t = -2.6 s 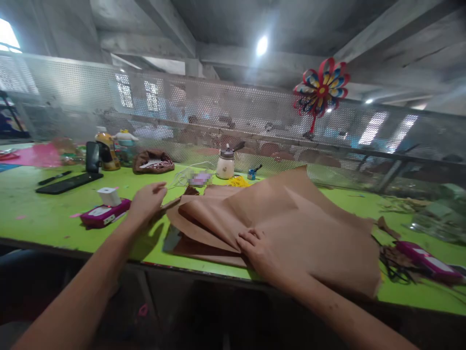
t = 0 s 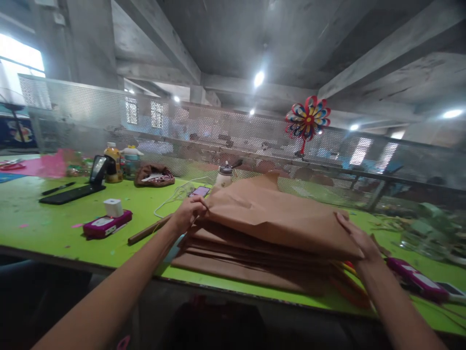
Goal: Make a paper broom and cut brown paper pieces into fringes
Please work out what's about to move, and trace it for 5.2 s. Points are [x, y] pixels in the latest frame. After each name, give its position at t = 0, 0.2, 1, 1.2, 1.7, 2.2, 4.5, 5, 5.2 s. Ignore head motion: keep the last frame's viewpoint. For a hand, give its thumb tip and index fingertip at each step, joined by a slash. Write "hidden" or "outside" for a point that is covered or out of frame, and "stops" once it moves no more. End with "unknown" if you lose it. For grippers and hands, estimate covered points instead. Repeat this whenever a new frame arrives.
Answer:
large brown paper sheet: [277, 216] [284, 222] [284, 223] [292, 211] [281, 221] [283, 228] [258, 279] [254, 280] [258, 275]
right hand: [335, 219]/[332, 217] [341, 212]/[339, 211] [354, 222]/[349, 217] [364, 203]/[357, 204] [360, 212]/[360, 209] [374, 226]/[382, 226] [337, 302]/[326, 293] [333, 269]/[319, 267] [332, 252]/[324, 245]

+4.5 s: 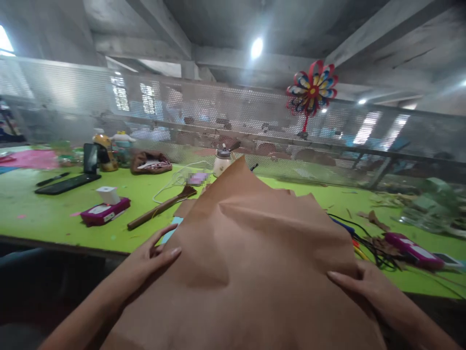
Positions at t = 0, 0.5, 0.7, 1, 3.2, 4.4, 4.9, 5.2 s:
large brown paper sheet: [255, 258] [251, 258] [255, 253] [254, 248] [250, 212] [250, 217] [250, 218] [253, 215]
left hand: [182, 250]/[178, 228] [196, 219]/[194, 207] [193, 225]/[191, 224] [192, 205]/[195, 206] [212, 189]/[208, 185] [250, 227]/[250, 216] [247, 230]/[248, 219] [241, 221]/[236, 217]
right hand: [333, 275]/[322, 267] [330, 245]/[316, 243] [330, 229]/[322, 223] [335, 239]/[328, 229] [282, 197]/[286, 192] [255, 204]/[255, 193] [257, 215]/[254, 207] [270, 273]/[256, 239]

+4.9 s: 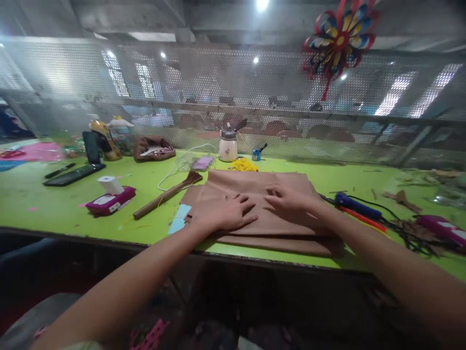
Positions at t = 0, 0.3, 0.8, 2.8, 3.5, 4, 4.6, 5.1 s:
large brown paper sheet: [258, 202] [264, 202] [262, 200] [261, 196] [264, 187] [265, 188] [260, 181] [260, 179]
stack of folded brown paper: [266, 243] [266, 243] [266, 243] [274, 232] [282, 201] [283, 206] [282, 192] [282, 188]
light blue paper: [179, 219] [179, 219] [179, 219] [179, 219] [246, 221] [250, 220] [258, 203] [253, 201]
small brown paper piece: hidden hidden hidden hidden [268, 235] [268, 235] [268, 235] [272, 226]
left hand: [257, 216]/[257, 204] [249, 207]/[243, 201] [249, 231]/[247, 213] unknown
right hand: [266, 199]/[263, 190] [284, 262]/[267, 226] [281, 234]/[262, 225] [330, 234]/[306, 218] [306, 246]/[301, 246] [296, 228]/[289, 224] [309, 206]/[305, 204] [300, 229]/[296, 221]

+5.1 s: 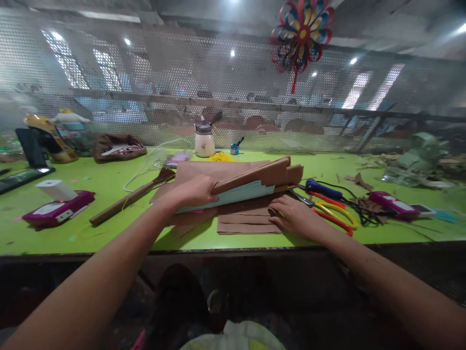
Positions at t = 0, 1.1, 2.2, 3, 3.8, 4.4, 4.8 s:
stack of folded brown paper: [251, 180] [251, 174] [228, 227] stops
light blue paper: [229, 196] [228, 194] hidden [152, 213] stops
small brown paper piece: [246, 219] [249, 216] [237, 193] [227, 202] [232, 203] [228, 212] [229, 210]
right hand: [272, 218]/[269, 211] [291, 226]/[276, 224] [247, 204]/[244, 206] [252, 207]/[250, 212] [250, 215]/[248, 219] [252, 218]/[246, 220] [240, 199]/[239, 203]

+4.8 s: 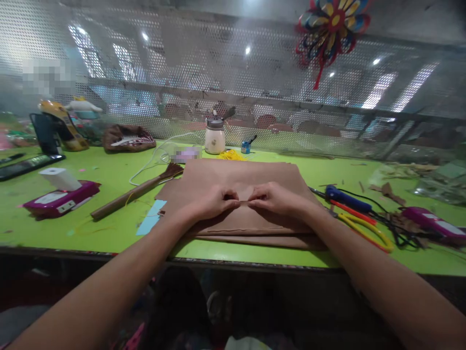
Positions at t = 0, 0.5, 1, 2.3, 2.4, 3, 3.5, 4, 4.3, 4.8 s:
small brown paper piece: [240, 214] [244, 218] [246, 217] [239, 218] [238, 218] [236, 221] [235, 224] [242, 219] stops
left hand: [241, 203]/[239, 205] [237, 207]/[235, 208] [239, 202]/[239, 205] [239, 199]/[230, 212] [239, 200]/[230, 213] [242, 208]/[245, 214] [243, 209]/[238, 219] [241, 207]/[237, 216] [241, 205]/[240, 215] [241, 203]/[245, 209]
right hand: [254, 203]/[252, 206] [255, 205]/[255, 208] [252, 206]/[251, 209] [254, 204]/[247, 202] [255, 204]/[247, 202] [253, 206]/[247, 205] [249, 208]/[246, 209] [257, 203]/[255, 198] [256, 203]/[250, 196] [256, 203]/[251, 195]

